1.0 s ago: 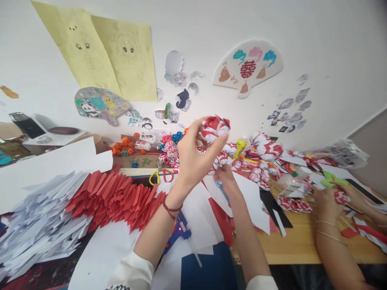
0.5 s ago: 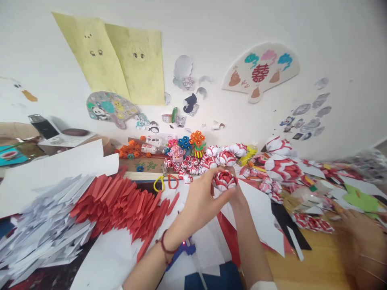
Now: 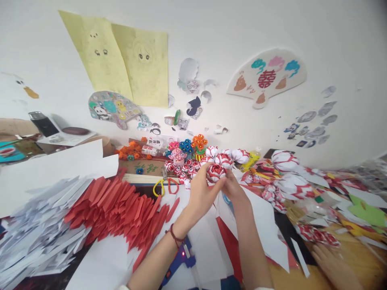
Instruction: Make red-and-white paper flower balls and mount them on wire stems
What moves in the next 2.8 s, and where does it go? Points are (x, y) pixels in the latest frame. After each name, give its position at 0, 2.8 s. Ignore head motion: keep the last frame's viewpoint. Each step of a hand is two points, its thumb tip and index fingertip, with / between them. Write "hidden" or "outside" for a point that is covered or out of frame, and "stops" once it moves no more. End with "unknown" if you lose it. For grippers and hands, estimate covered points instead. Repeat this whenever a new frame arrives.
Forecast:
red-and-white paper flower ball: (216, 173) (222, 191)
bunch of red-and-white paper flowers on wire stems: (225, 159) (225, 174)
left hand: (222, 179)/(216, 164) (228, 193)/(227, 191)
right hand: (219, 174)/(214, 162) (222, 209)/(225, 212)

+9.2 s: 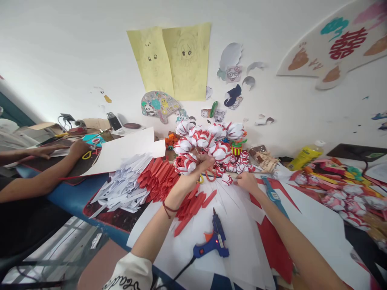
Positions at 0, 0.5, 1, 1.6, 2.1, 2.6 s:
red-and-white paper flower ball: (185, 164) (161, 164) (155, 170) (183, 177) (197, 172) (200, 177)
bunch of red-and-white paper flowers on wire stems: (207, 141) (181, 142) (174, 147) (204, 154) (216, 149) (218, 150)
left hand: (215, 158)/(211, 169) (192, 157)/(188, 169) (185, 162)/(182, 170) (211, 170)/(207, 181) (224, 163)/(222, 174) (225, 167)/(225, 178)

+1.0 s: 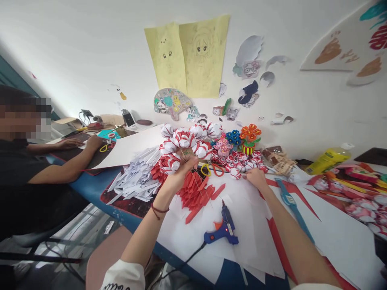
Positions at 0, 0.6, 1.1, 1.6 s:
red-and-white paper flower ball: (169, 164) (196, 173) (211, 168) (213, 173)
bunch of red-and-white paper flowers on wire stems: (189, 143) (218, 151) (231, 147) (234, 147)
left hand: (199, 158)/(195, 166) (225, 168)/(221, 178) (239, 161)/(236, 171) (240, 164)/(239, 176)
right hand: (242, 173)/(245, 174) (249, 166)/(247, 163) (233, 180)/(233, 174) (234, 179)/(234, 173)

